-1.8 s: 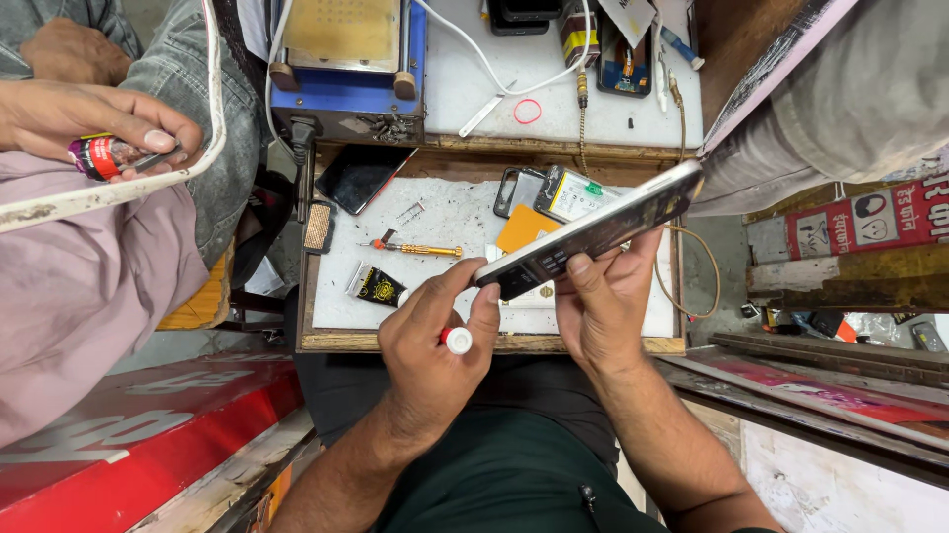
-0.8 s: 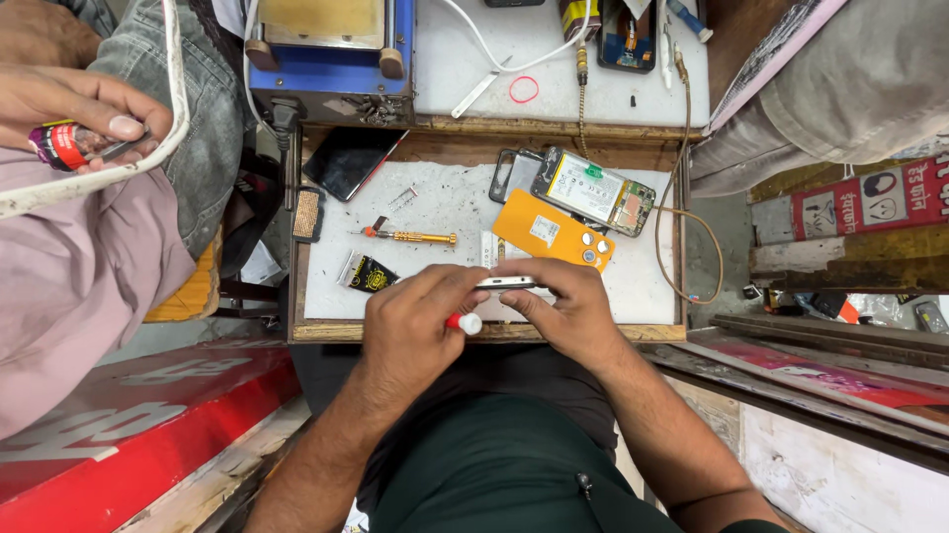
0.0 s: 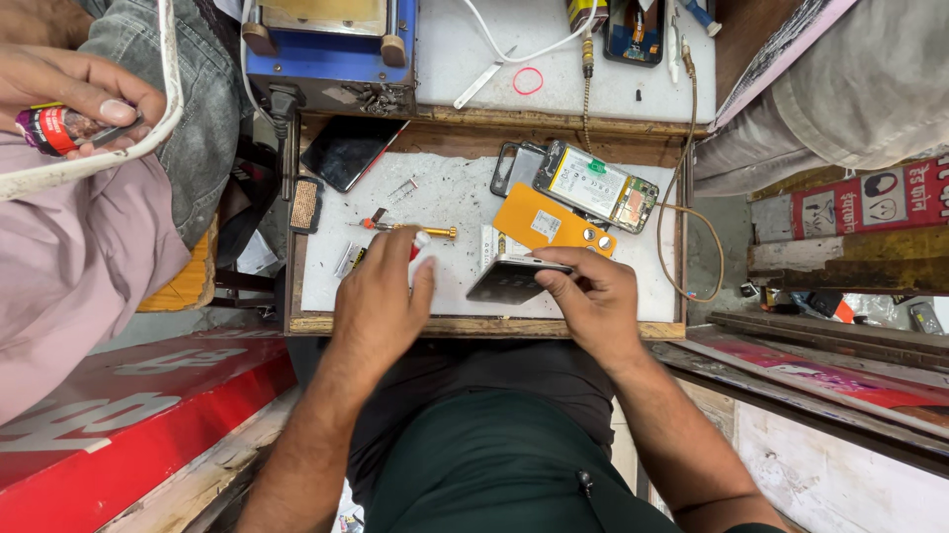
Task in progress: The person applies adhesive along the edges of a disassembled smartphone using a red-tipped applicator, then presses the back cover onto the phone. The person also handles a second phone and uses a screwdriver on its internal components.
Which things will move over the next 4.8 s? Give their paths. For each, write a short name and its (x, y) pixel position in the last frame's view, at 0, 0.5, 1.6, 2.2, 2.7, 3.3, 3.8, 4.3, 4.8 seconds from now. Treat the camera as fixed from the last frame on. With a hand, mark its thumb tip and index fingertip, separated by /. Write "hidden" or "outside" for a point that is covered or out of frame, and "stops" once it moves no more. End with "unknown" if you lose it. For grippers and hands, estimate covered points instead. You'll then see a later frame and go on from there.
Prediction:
smartphone with black screen and open white back: (519, 277) (515, 279) (510, 279) (524, 266) (538, 262) (549, 245) (545, 258) (512, 269) (514, 260)
red applicator brush with white end: (415, 249) hidden (429, 294) stops
left hand: (434, 269)/(423, 234) (491, 285)/(489, 251) (537, 297)/(474, 234) (554, 345)/(514, 225) (554, 332)/(508, 224) (560, 343)/(500, 218) (566, 335)/(497, 219) (549, 293)/(461, 225) (525, 277)/(468, 210)
right hand: (536, 277)/(537, 256) (528, 282)/(525, 260) (524, 287)/(528, 262) (519, 337)/(508, 218) (541, 342)/(523, 200) (559, 303)/(540, 165) (550, 317)/(531, 187) (540, 288)/(543, 254) (571, 278)/(557, 247)

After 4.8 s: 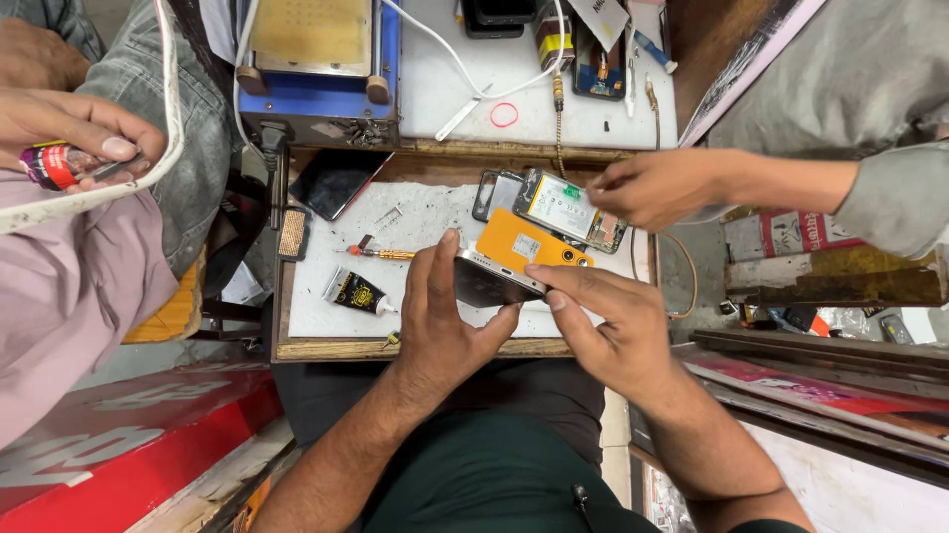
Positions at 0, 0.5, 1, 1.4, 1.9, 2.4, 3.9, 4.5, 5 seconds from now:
smartphone with black screen and open white back: (497, 281) (505, 282) (503, 285) (477, 281) (479, 278) (486, 267) (472, 251) (462, 257) (474, 257)
left hand: (508, 298)/(451, 234) (507, 301)/(466, 240) (504, 302)/(468, 239) (519, 316)/(432, 205) (527, 306)/(432, 211) (531, 293)/(443, 203) (495, 261)/(455, 207) (492, 260)/(455, 220) (501, 270)/(458, 213)
right hand: (551, 297)/(537, 268) (561, 301)/(557, 280) (558, 305)/(553, 289) (526, 293)/(521, 268) (518, 288)/(523, 277) (527, 280)/(528, 266) (518, 288)/(514, 268) (509, 290)/(512, 273) (527, 272)/(512, 249)

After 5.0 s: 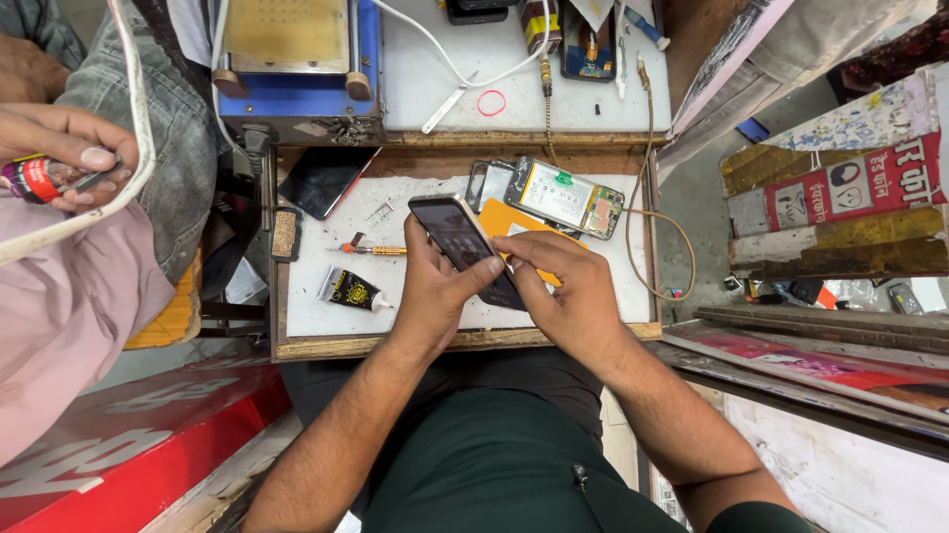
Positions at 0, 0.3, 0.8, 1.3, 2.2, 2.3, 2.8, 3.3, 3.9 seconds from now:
smartphone with black screen and open white back: (467, 250) (470, 252) (467, 252) (468, 241) (495, 282) (497, 282) (464, 267) (446, 254) (453, 225)
left hand: (495, 262)/(450, 206) (504, 268)/(444, 198) (486, 245)/(450, 210) (481, 232)/(450, 199) (462, 296)/(485, 265) (462, 296)/(480, 263) (432, 275)/(434, 245) (467, 261)/(410, 212) (443, 239)/(410, 197)
right hand: (520, 264)/(504, 241) (521, 270)/(501, 246) (502, 265)/(498, 248) (509, 257)/(503, 229) (530, 292)/(528, 268) (534, 290)/(532, 270) (526, 297)/(535, 273) (495, 297)/(505, 276) (535, 254)/(510, 238)

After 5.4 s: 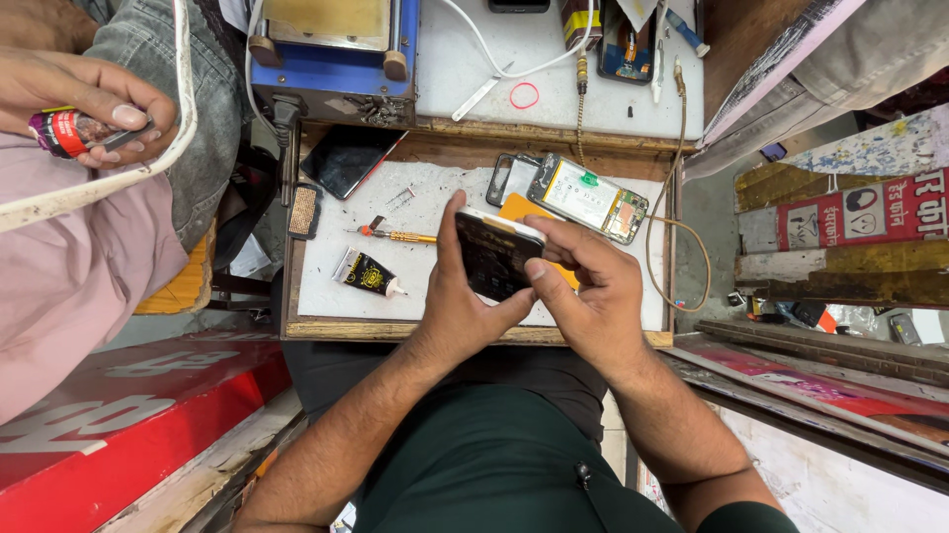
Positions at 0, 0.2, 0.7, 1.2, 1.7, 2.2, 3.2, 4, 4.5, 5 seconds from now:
smartphone with black screen and open white back: (498, 255) (506, 261) (524, 278) (541, 275) (507, 274) (490, 238) (530, 270) (538, 315) (595, 315) (605, 314)
black and yellow glue tube: (368, 274) (368, 274) (368, 274) (368, 274) (368, 274) (368, 274) (368, 274) (447, 252) (585, 266) (595, 268)
gold precision screwdriver: (409, 237) (409, 237) (409, 237) (409, 237) (409, 237) (409, 237) (409, 237) (409, 237) (409, 237) (420, 215)
left hand: (534, 292)/(452, 194) (530, 291)/(458, 203) (515, 274)/(509, 239) (527, 294)/(524, 257) (492, 281)/(483, 262) (502, 242)/(468, 198) (529, 296)/(495, 229) (455, 254)/(441, 228) (389, 223)/(381, 207) (388, 216)/(383, 210)
right hand: (532, 268)/(535, 224) (534, 271)/(535, 235) (575, 258)/(556, 239) (560, 280)/(557, 260) (518, 281)/(517, 258) (513, 268)/(519, 241) (542, 268)/(546, 246) (556, 267)/(523, 255) (614, 276)/(593, 266) (633, 277)/(612, 266)

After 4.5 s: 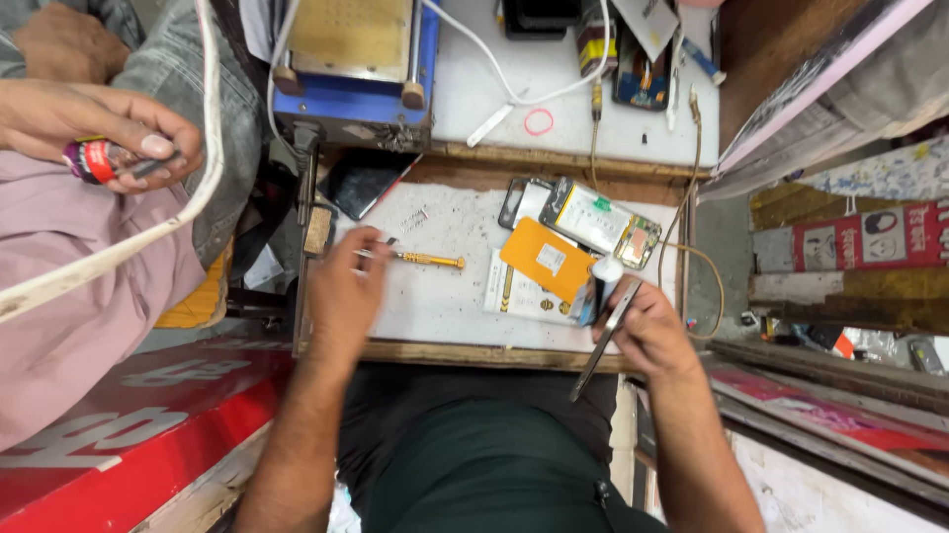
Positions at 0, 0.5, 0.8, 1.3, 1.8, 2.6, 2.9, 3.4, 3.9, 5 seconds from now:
smartphone with black screen and open white back: (605, 341) (615, 339) (596, 348) (580, 344) (562, 328) (534, 299) (543, 290) (500, 298) (454, 284) (419, 258)
black and yellow glue tube: (596, 293) (606, 294) (589, 299) (568, 295) (557, 271) (484, 79) (496, 46) stops
orange phone back cover: (552, 261) (552, 261) (552, 261) (552, 261) (552, 261) (552, 261) (552, 261) (552, 261) (552, 261) (584, 226)
gold precision screwdriver: (423, 259) (431, 254) (447, 255) (427, 304) (453, 319) stops
left hand: (401, 243)/(393, 227) (400, 234)/(396, 228) (402, 238)/(402, 223) (415, 239)/(399, 244) (418, 234)/(413, 216) (504, 88)/(486, 55) (514, 243)/(514, 207) (464, 293)/(479, 276) (453, 287)/(456, 256) (425, 263)/(423, 230)
right hand: (625, 301)/(604, 290) (644, 303)/(623, 291) (621, 308)/(601, 299) (598, 297)/(577, 289) (569, 284)/(548, 272) (554, 240)/(535, 225) (574, 255)/(564, 242) (536, 316)/(517, 302) (504, 328)/(494, 310) (592, 271)/(616, 226)

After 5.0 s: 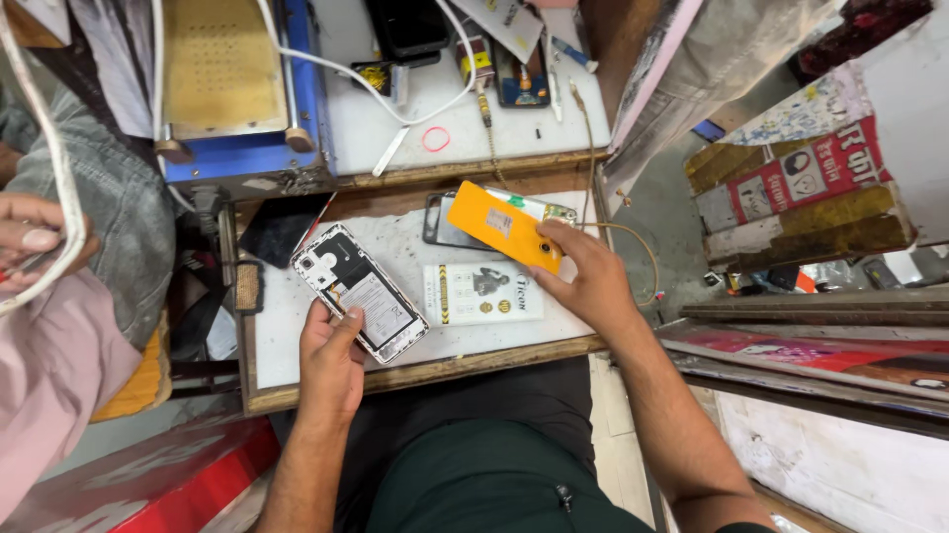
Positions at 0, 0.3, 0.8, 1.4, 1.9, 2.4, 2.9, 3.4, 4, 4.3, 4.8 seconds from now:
smartphone with black screen and open white back: (359, 293) (355, 305) (498, 311) (481, 288) (491, 284) (509, 286) (480, 290) (477, 295) stops
orange phone back cover: (507, 228) (498, 210) (506, 211) stops
gold precision screwdriver: (312, 337) (312, 337) (312, 337) (312, 337) (314, 356) (320, 336) (334, 363) (334, 363) (295, 301) (217, 304) (285, 295)
white printed screen protector packet: (483, 292) (483, 292) (483, 292) (436, 318) (451, 319) (467, 323) (513, 288) stops
left hand: (364, 297)/(358, 265) (357, 308)/(350, 276) (486, 300)/(486, 283) (381, 304)/(344, 280) (323, 315)/(330, 302) (311, 297)/(306, 282) (329, 291)/(311, 269) (312, 349)/(326, 322) (306, 303)/(285, 289) (250, 288)/(253, 285) (298, 306)/(265, 287)
right hand: (530, 268)/(541, 221) (515, 246)/(521, 206) (499, 275)/(452, 260) (503, 235)/(455, 219) (512, 237)/(462, 227) (532, 238)/(481, 231) (508, 234)/(449, 231) (508, 236)/(443, 235) stops

